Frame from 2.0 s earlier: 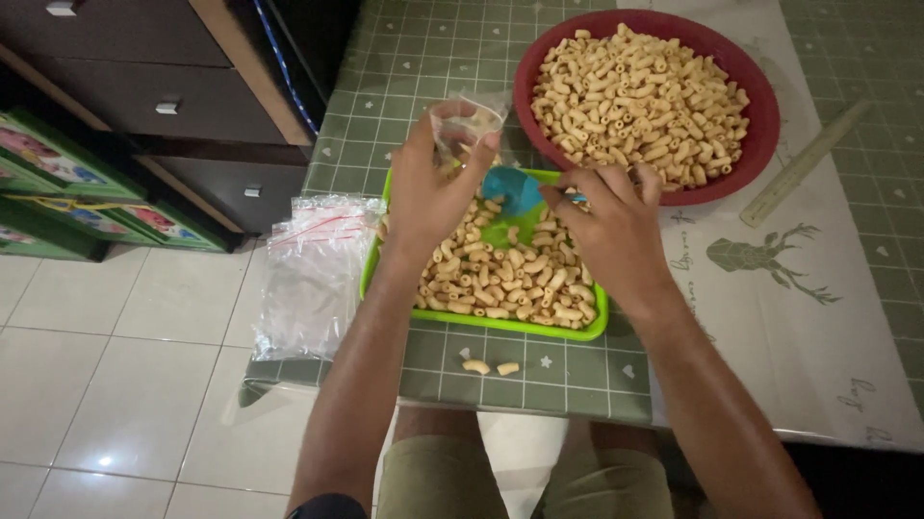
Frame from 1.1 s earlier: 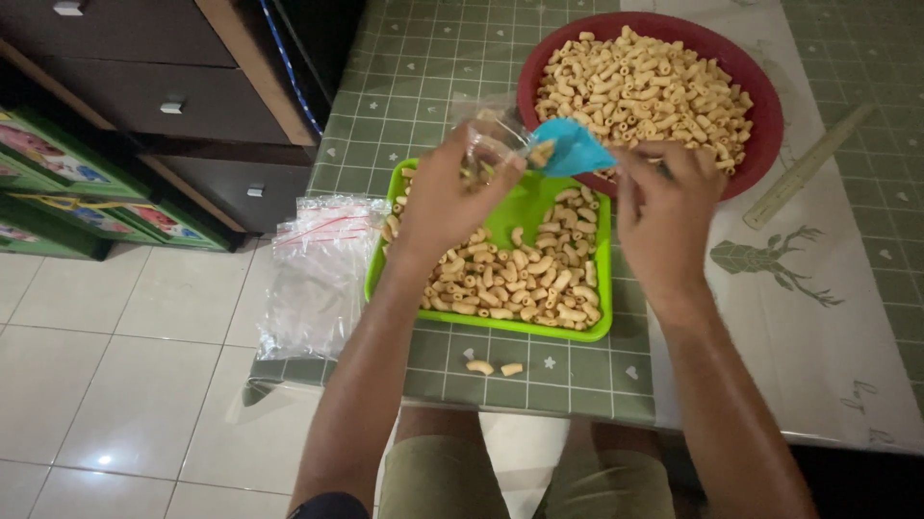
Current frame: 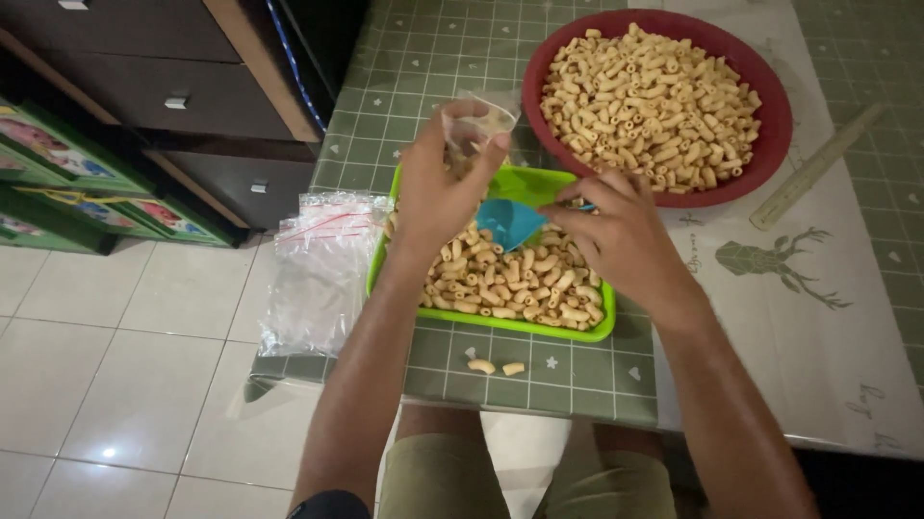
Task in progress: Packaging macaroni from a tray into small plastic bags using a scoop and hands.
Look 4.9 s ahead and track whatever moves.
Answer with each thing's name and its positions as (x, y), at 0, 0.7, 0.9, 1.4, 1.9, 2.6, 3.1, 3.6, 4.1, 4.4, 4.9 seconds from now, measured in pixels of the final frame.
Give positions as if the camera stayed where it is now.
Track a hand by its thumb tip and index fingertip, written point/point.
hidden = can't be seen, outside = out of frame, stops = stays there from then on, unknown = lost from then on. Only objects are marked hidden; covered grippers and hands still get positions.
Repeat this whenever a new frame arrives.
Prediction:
blue plastic scoop: (520, 221) (583, 141) (593, 124) (592, 124) (521, 204) (548, 197) (544, 212) (546, 209) (564, 164) (560, 177) (548, 208)
small clear plastic bag: (475, 136) (491, 141) (516, 168) (511, 161) (462, 128) (469, 133) (474, 134) (476, 138) (487, 142) stops
left hand: (505, 138)/(486, 113) (523, 158)/(503, 134) (547, 185)/(515, 145) (540, 175)/(526, 148) (483, 126)/(472, 103) (496, 134)/(484, 117) (501, 132)/(489, 115) (502, 135)/(490, 116) (516, 152)/(497, 131) (515, 147)/(498, 127) (514, 147)/(495, 124)
right hand: (565, 219)/(549, 220) (632, 159)/(617, 144) (655, 146)/(633, 130) (652, 154)/(628, 145) (561, 218)/(544, 197) (586, 202)/(573, 189) (580, 202)/(569, 201) (582, 203)/(577, 207) (616, 171)/(603, 160) (607, 175)/(591, 169) (590, 198)/(583, 193)

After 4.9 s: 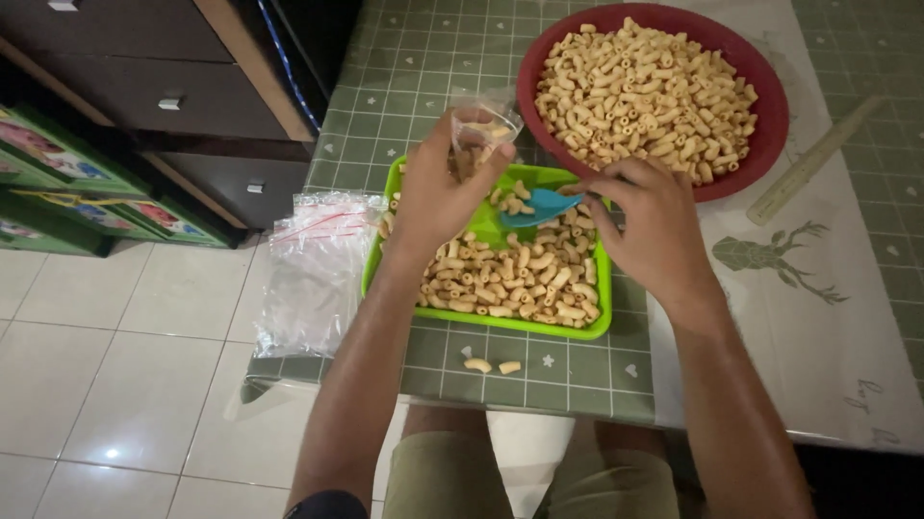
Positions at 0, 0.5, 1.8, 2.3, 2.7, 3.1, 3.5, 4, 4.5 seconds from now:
blue plastic scoop: (546, 206) (541, 214) (590, 125) (557, 165) (508, 210) (512, 206) (568, 147) (573, 128) (540, 185)
small clear plastic bag: (482, 140) (483, 139) (512, 165) (469, 128) (458, 128) (464, 130) (474, 140) (508, 162) (458, 128)
left hand: (510, 145)/(491, 121) (513, 148)/(492, 124) (541, 180)/(525, 141) (493, 137)/(483, 105) (477, 125)/(468, 96) (485, 132)/(473, 100) (502, 140)/(495, 127) (538, 175)/(522, 133) (477, 122)/(468, 105)
right hand: (588, 196)/(581, 190) (586, 200)/(572, 191) (644, 154)/(623, 159) (585, 189)/(584, 169) (553, 226)/(534, 206) (563, 212)/(544, 195) (620, 158)/(613, 141) (616, 161)/(639, 178) (583, 194)/(573, 192)

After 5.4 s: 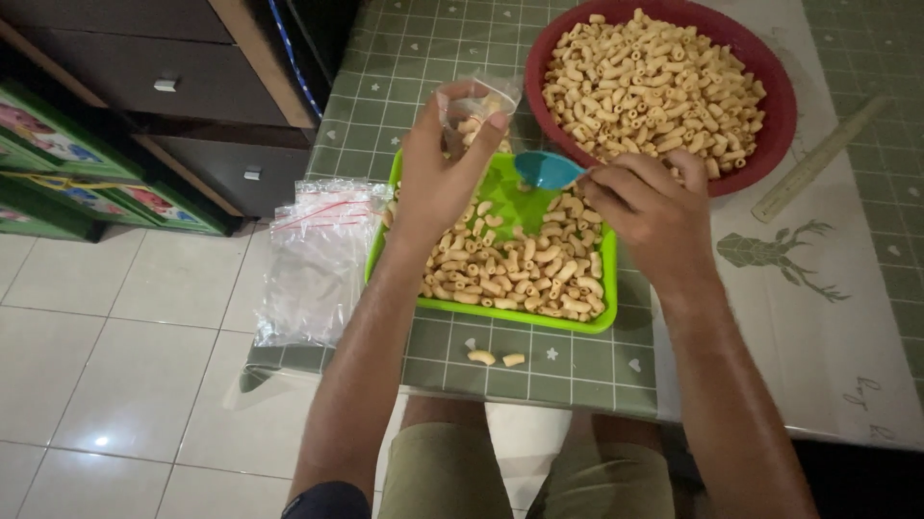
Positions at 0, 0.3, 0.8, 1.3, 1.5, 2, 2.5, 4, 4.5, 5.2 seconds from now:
blue plastic scoop: (554, 172) (526, 183) (528, 198) (610, 108) (586, 117) (584, 143) (579, 187) (609, 124) (612, 105) (525, 208)
small clear plastic bag: (478, 118) (478, 120) (480, 122) (513, 150) (522, 154) (490, 122) (488, 123) (513, 143) (519, 150) (474, 115)
left hand: (500, 116)/(488, 101) (499, 116)/(487, 97) (504, 119)/(491, 102) (548, 163)/(526, 129) (554, 173)/(526, 126) (517, 132)/(501, 97) (514, 128)/(499, 99) (540, 155)/(523, 118) (548, 166)/(532, 128) (501, 116)/(480, 87)
right hand: (589, 178)/(590, 191) (572, 208)/(560, 190) (576, 202)/(562, 188) (666, 136)/(652, 127) (644, 152)/(621, 152) (642, 162)/(615, 157) (638, 188)/(614, 183) (665, 138)/(655, 132) (662, 139)/(647, 143) (573, 208)/(556, 200)

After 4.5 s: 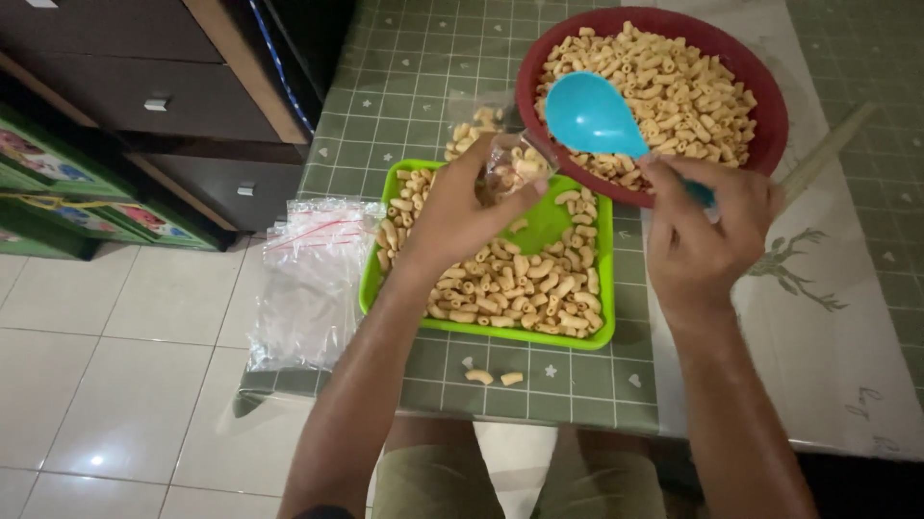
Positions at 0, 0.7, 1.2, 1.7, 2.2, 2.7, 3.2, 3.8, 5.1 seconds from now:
blue plastic scoop: (606, 124) (520, 225) (591, 145) (572, 144) (541, 194) (519, 220) (593, 132) (597, 127) (559, 198)
small clear plastic bag: (514, 169) (467, 136) (505, 159) (516, 179) (469, 139) (468, 139) (495, 150) (504, 162) (480, 146)
left hand: (543, 185)/(527, 146) (495, 138)/(473, 109) (535, 175)/(511, 136) (552, 190)/(525, 125) (493, 137)/(470, 105) (497, 134)/(463, 94) (535, 158)/(506, 125) (528, 184)/(508, 139) (514, 148)/(480, 112)
right hand: (657, 157)/(643, 162) (569, 225)/(552, 216) (648, 165)/(639, 155) (620, 184)/(613, 186) (588, 203)/(572, 202) (582, 221)/(556, 213) (656, 168)/(632, 154) (657, 173)/(623, 158) (621, 211)/(601, 217)

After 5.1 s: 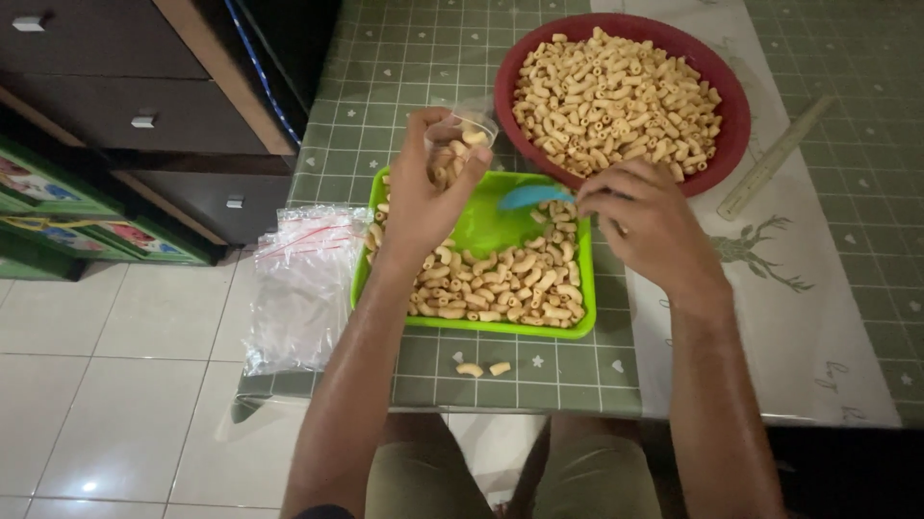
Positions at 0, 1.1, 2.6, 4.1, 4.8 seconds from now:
blue plastic scoop: (537, 196) (594, 190) (550, 192) (537, 208) (560, 189)
small clear plastic bag: (458, 150) (456, 152) (470, 156) (479, 166) (481, 166)
left hand: (489, 150)/(456, 118) (487, 148)/(455, 118) (498, 152)/(464, 118) (509, 168)/(482, 130) (507, 167)/(480, 128)
right hand: (596, 205)/(577, 211) (622, 187)/(614, 184) (619, 160)/(597, 169) (608, 162)/(586, 175) (660, 147)/(625, 159)

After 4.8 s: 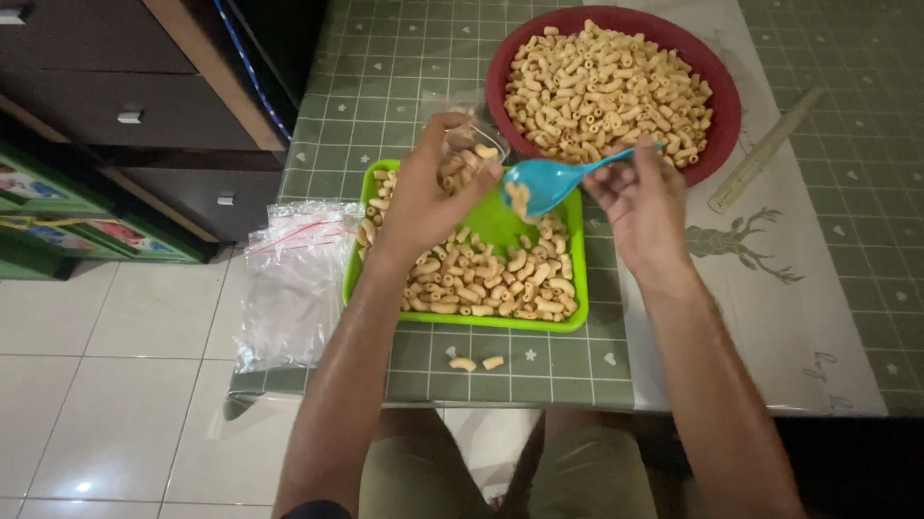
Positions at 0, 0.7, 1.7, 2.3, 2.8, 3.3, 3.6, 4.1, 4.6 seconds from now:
blue plastic scoop: (552, 182) (561, 120) (517, 193) (538, 125) (551, 146) (479, 204) (494, 208) (554, 118) (522, 124)
small clear plastic bag: (471, 159) (486, 160) (442, 142) (484, 170) (451, 147) (420, 139) (422, 139) (471, 154) (473, 165)
left hand: (497, 160)/(470, 120) (512, 180)/(493, 139) (484, 152)/(447, 112) (517, 179)/(496, 139) (493, 154)/(468, 125) (452, 131)/(417, 104) (456, 130)/(423, 104) (511, 171)/(480, 128) (508, 171)/(484, 133)
right hand: (650, 139)/(616, 152) (670, 173)/(635, 151) (603, 154)/(573, 164) (656, 175)/(618, 157) (648, 143)/(612, 140) (539, 194)/(514, 201) (571, 174)/(550, 191) (671, 140)/(630, 131) (635, 179)/(597, 155)

